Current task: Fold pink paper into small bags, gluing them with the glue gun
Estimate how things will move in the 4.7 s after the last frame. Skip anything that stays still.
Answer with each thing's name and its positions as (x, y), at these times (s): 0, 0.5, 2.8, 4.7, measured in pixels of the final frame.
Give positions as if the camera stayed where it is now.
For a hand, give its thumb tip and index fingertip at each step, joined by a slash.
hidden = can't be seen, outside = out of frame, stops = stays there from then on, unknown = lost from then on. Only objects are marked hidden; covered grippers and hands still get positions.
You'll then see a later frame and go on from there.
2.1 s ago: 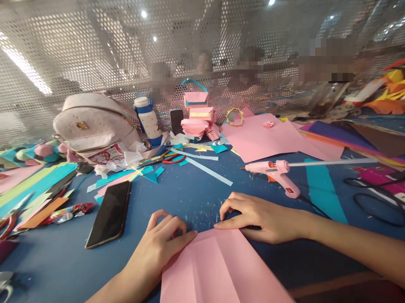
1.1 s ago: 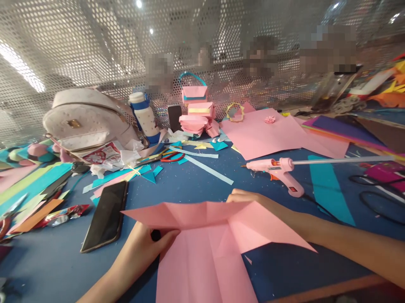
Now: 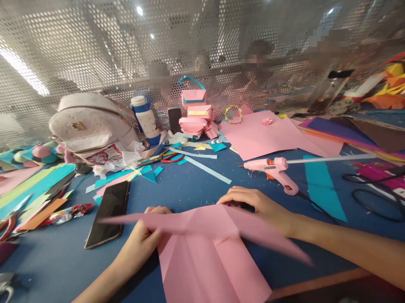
creased pink paper sheet: (206, 244) (205, 247) (198, 235) (193, 246)
left hand: (172, 219)/(175, 224) (175, 228)/(176, 232) (143, 219)/(170, 168) (173, 211)/(177, 193)
right hand: (229, 210)/(220, 209) (234, 209)/(223, 205) (216, 186)/(211, 188) (207, 203)/(212, 205)

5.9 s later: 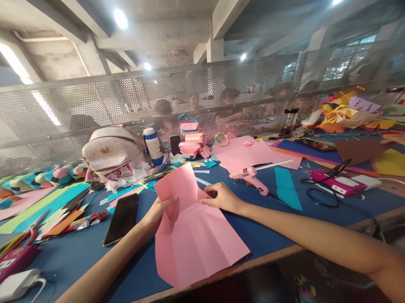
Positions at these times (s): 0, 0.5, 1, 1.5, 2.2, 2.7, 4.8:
creased pink paper sheet: (193, 226) (197, 228) (200, 228) (197, 229) (198, 234) (200, 234) (187, 227)
left hand: (180, 195)/(180, 192) (182, 199)/(182, 194) (183, 200)/(185, 196) (181, 198)/(183, 193) (178, 205)/(183, 192) (181, 207)/(186, 196) unknown
right hand: (201, 201)/(210, 201) (201, 202)/(210, 202) (202, 200)/(210, 201) (202, 204)/(209, 202) (205, 201)/(201, 201) (193, 199)/(197, 200) (188, 201)/(190, 193)

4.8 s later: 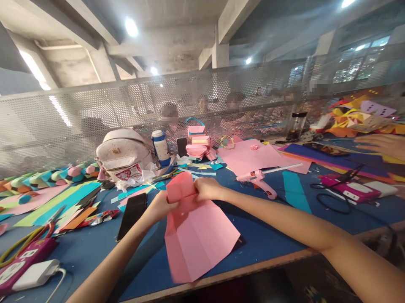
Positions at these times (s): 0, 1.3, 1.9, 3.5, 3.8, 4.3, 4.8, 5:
creased pink paper sheet: (195, 227) (195, 219) (187, 226) (182, 218) (181, 218) (187, 225) (181, 229) (191, 226)
right hand: (196, 201)/(197, 194) (189, 200)/(194, 194) (189, 202)/(193, 197) (189, 201)/(192, 198) (190, 200)/(194, 197) (190, 200)/(195, 195) (187, 201)/(185, 193) (183, 191)/(188, 192)

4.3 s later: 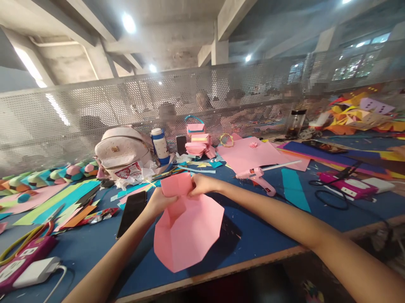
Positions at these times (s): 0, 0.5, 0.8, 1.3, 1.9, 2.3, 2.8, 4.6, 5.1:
creased pink paper sheet: (187, 222) (181, 226) (190, 224) (191, 218) (192, 223) (193, 224) (192, 230) (184, 197) (189, 180)
right hand: (190, 197)/(194, 193) (186, 199)/(184, 191) (182, 188)/(188, 189) (181, 180)/(185, 183) (182, 172)/(182, 174) (180, 178)/(183, 183) (187, 200)/(185, 194) (182, 186)/(188, 186) (183, 182)/(184, 181)

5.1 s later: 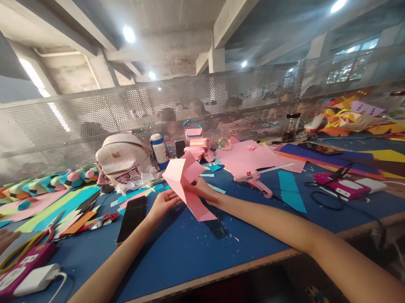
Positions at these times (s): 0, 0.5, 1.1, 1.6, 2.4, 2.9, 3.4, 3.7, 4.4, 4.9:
creased pink paper sheet: (187, 183) (185, 204) (194, 214) (203, 218) (201, 215) (205, 215) (165, 186) (179, 178) (181, 169) (183, 170)
left hand: (184, 198)/(183, 193) (171, 187)/(173, 186) (172, 187)/(178, 184) (195, 231)/(203, 232) (190, 225)/(196, 227) unknown
right hand: (182, 186)/(182, 185) (185, 197)/(182, 189) (211, 212)/(209, 204) (210, 218)/(207, 210) (207, 214)/(208, 205) (201, 209)/(203, 206) (182, 194)/(179, 194) (182, 194)/(180, 196) (177, 189)/(181, 188) (182, 189)/(188, 190)

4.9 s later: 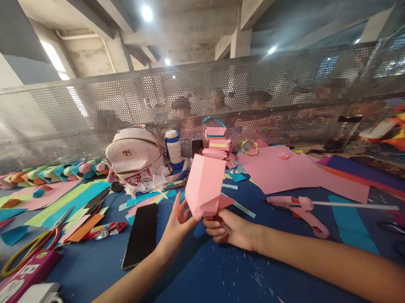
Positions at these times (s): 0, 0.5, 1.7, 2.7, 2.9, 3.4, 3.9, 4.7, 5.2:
creased pink paper sheet: (206, 189) (207, 194) (212, 198) (209, 204) (211, 202) (207, 202) (203, 210) (222, 226) (211, 211)
left hand: (198, 213)/(183, 189) (204, 227)/(178, 188) (206, 237)/(179, 190) (207, 243)/(184, 190) (206, 241)/(187, 190) (202, 235)/(176, 188) (210, 248)/(177, 191) (214, 253)/(186, 195) (212, 240)/(191, 196)
right hand: (206, 217)/(214, 221) (208, 229)/(215, 231) (212, 235)/(222, 234) (211, 238)/(219, 239) (212, 240)/(221, 236) (211, 237)/(223, 233) (204, 244)/(214, 246) (240, 263)/(243, 260) (224, 240)/(218, 238)

